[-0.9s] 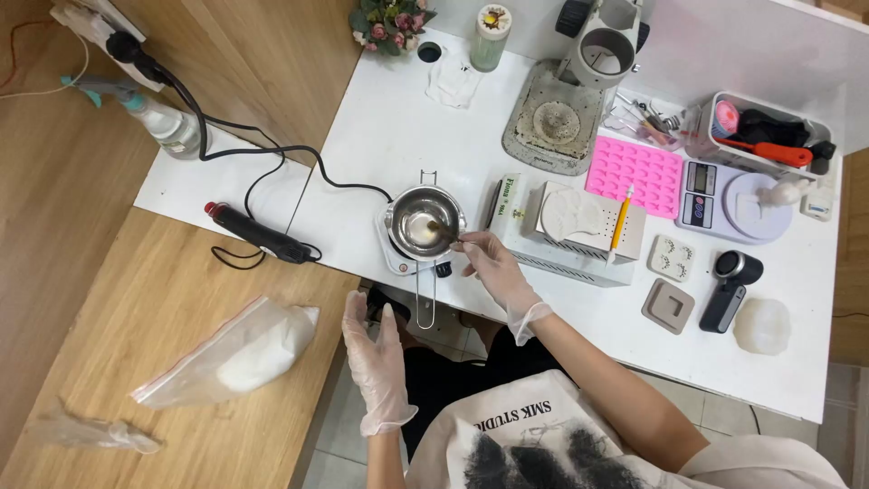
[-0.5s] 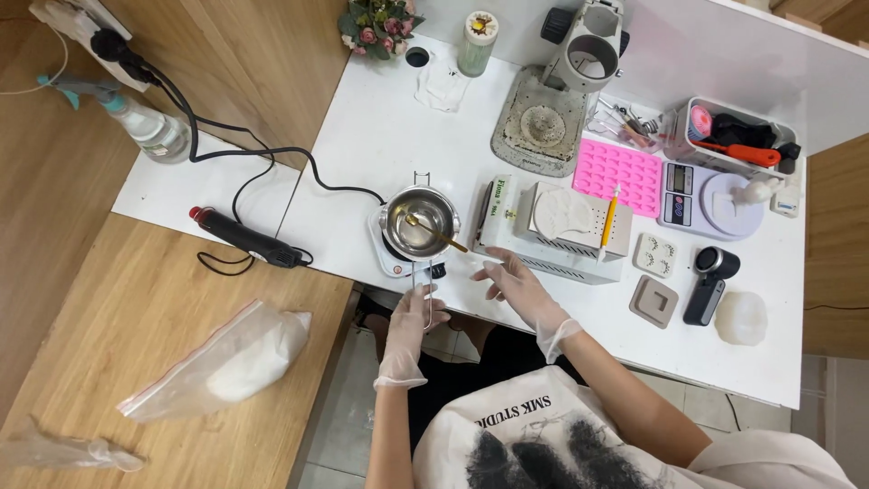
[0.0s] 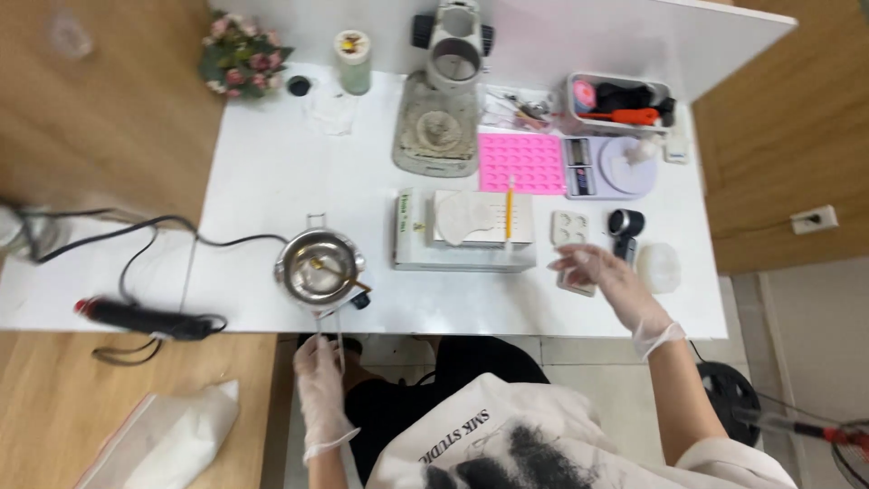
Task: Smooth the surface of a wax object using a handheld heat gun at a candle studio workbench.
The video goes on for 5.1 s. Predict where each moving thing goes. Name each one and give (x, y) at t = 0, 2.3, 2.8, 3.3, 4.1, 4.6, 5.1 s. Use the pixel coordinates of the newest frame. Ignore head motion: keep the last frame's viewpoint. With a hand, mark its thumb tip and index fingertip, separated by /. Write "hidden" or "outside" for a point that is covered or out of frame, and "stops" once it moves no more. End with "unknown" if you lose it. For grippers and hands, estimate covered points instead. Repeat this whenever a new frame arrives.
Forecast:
black handheld heat gun: (625, 234) (587, 157) (596, 168) (582, 168) (560, 176) (551, 176) (556, 167)
left hand: (322, 341)/(321, 337) (692, 465)/(650, 359) (490, 261)/(450, 249) (471, 213)/(463, 180) (493, 219)/(491, 174) (490, 209)/(481, 170) (491, 207)/(480, 171)
right hand: (579, 254)/(558, 253) (588, 191)/(609, 162) (600, 208)/(618, 169) (584, 199)/(612, 155) (568, 203)/(590, 176) (575, 200)/(587, 173) (574, 194)/(587, 161)

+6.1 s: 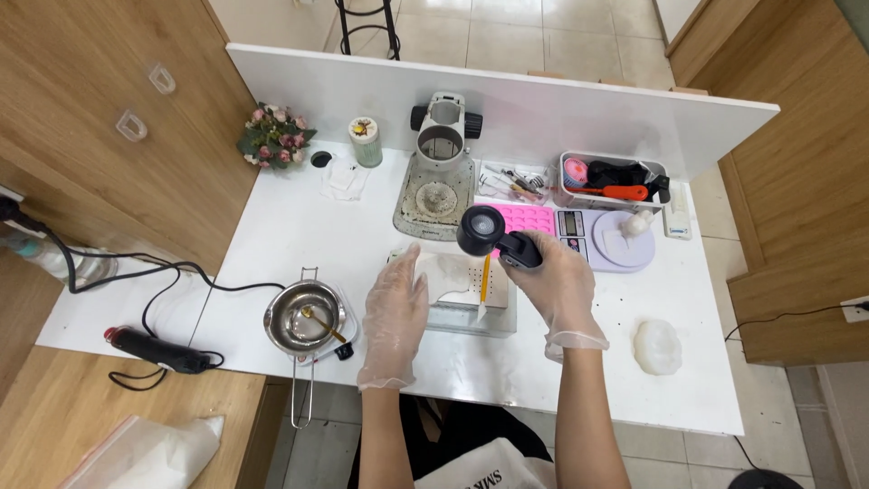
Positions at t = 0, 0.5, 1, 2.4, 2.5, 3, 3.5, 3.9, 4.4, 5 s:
black handheld heat gun: (497, 238) (494, 239) (493, 243) (507, 254) (508, 254) (528, 260) (502, 255) (491, 257) stops
left hand: (422, 279)/(413, 248) (416, 278)/(405, 246) (416, 277)/(405, 247) (425, 285)/(415, 256) (426, 287)/(416, 256) (445, 299)/(420, 258) (435, 282)/(414, 249) stops
right hand: (503, 264)/(519, 240) (502, 263)/(516, 240) (501, 266)/(514, 239) (511, 278)/(531, 252) (512, 276)/(531, 251) (529, 283)/(549, 260) (504, 279)/(522, 257) (493, 281)/(511, 257) stops

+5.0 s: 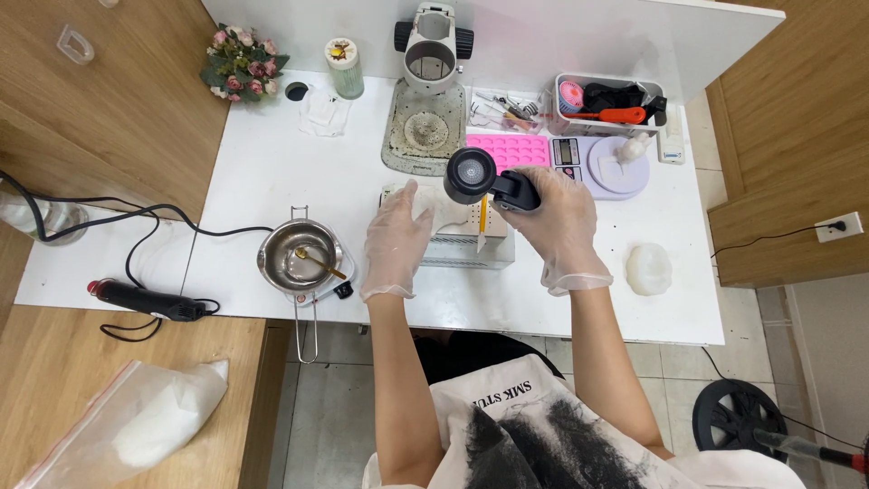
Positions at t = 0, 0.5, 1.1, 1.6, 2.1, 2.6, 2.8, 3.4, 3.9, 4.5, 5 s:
left hand: (430, 209)/(409, 182) (426, 212)/(406, 186) (428, 216)/(409, 191) (429, 215)/(411, 190) (430, 215)/(412, 191) (431, 214)/(413, 192) (431, 214)/(415, 192) (431, 214)/(415, 192) (434, 216)/(419, 195) stops

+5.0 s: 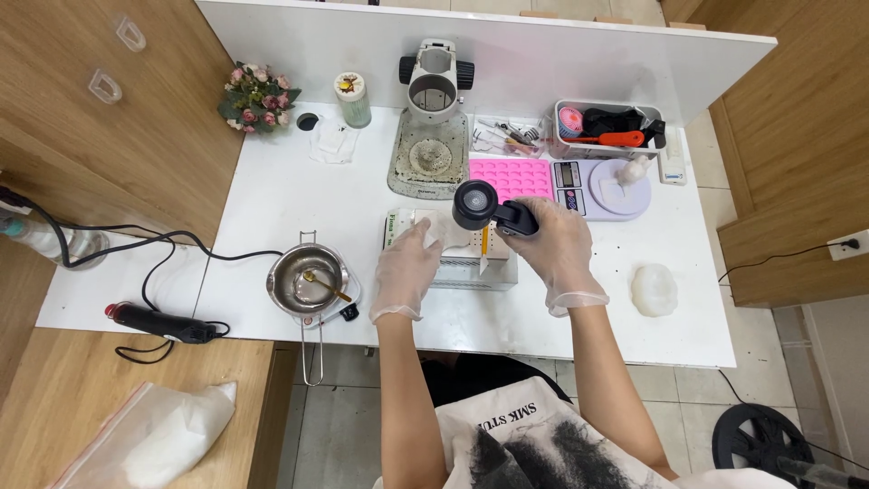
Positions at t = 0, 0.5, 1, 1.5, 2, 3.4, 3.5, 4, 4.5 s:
black handheld heat gun: (493, 211) (492, 209) (493, 210) (494, 211) (491, 212) (491, 211) (491, 210) (503, 194) (516, 217)
left hand: (439, 240)/(423, 221) (437, 241)/(420, 219) (436, 237)/(410, 210) (437, 236)/(413, 211) (436, 238)/(415, 213) (438, 239)/(417, 216) (438, 239)/(417, 217) (438, 241)/(417, 219) (461, 250)/(416, 215)
right hand: (499, 233)/(513, 207) (498, 234)/(511, 208) (499, 234)/(513, 208) (499, 234)/(515, 208) (497, 235)/(512, 208) (497, 235)/(511, 209) (496, 234)/(511, 208) (502, 223)/(524, 204) (497, 227)/(499, 231)

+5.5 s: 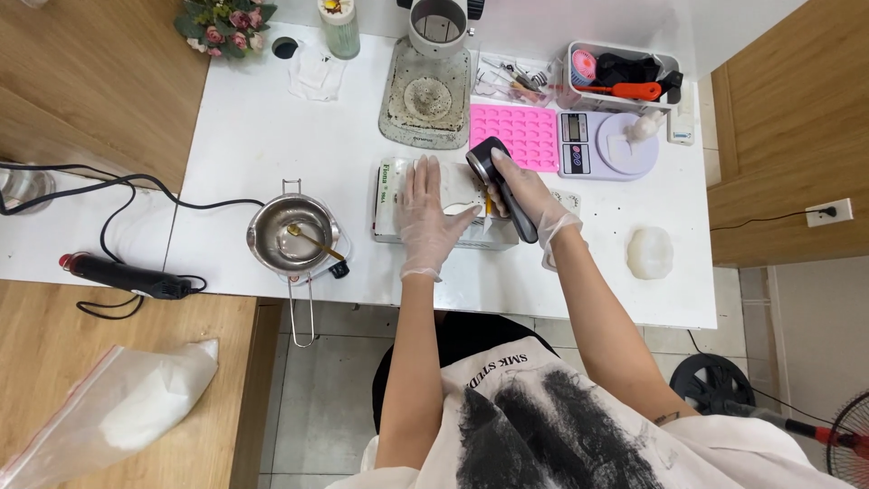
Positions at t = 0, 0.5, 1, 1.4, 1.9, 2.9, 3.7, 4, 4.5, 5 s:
left hand: (478, 212)/(430, 158) (476, 209)/(431, 158) (473, 205)/(430, 156) (472, 204)/(430, 155) (472, 204)/(431, 156) (474, 205)/(433, 158) (470, 210)/(427, 165) (448, 207)/(405, 182) (447, 213)/(411, 186) (448, 217)/(424, 183)

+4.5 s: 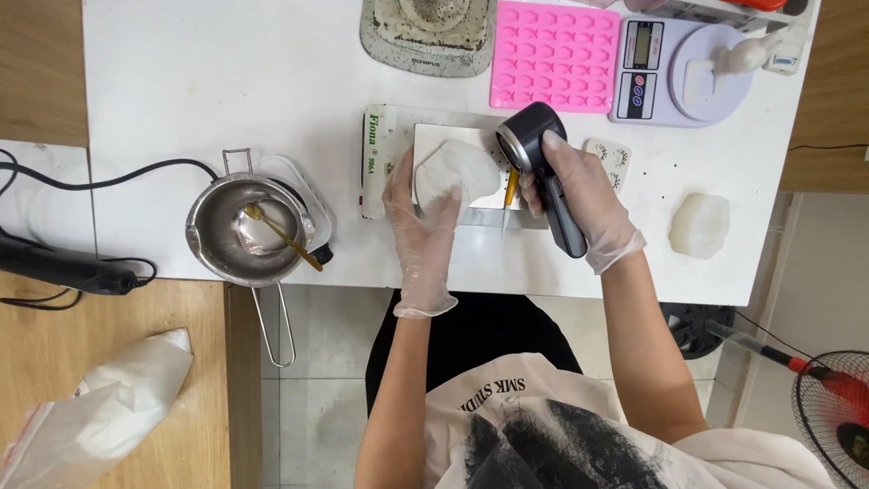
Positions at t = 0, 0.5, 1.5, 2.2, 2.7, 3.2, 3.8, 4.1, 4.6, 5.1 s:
left hand: (461, 195)/(412, 150) (461, 199)/(430, 152) (467, 200)/(441, 160) (466, 199)/(438, 161) (453, 189)/(435, 159) (440, 196)/(422, 170) (441, 192)/(427, 190) (440, 192)/(429, 192) (254, 231)/(240, 230) (257, 233)/(249, 224)

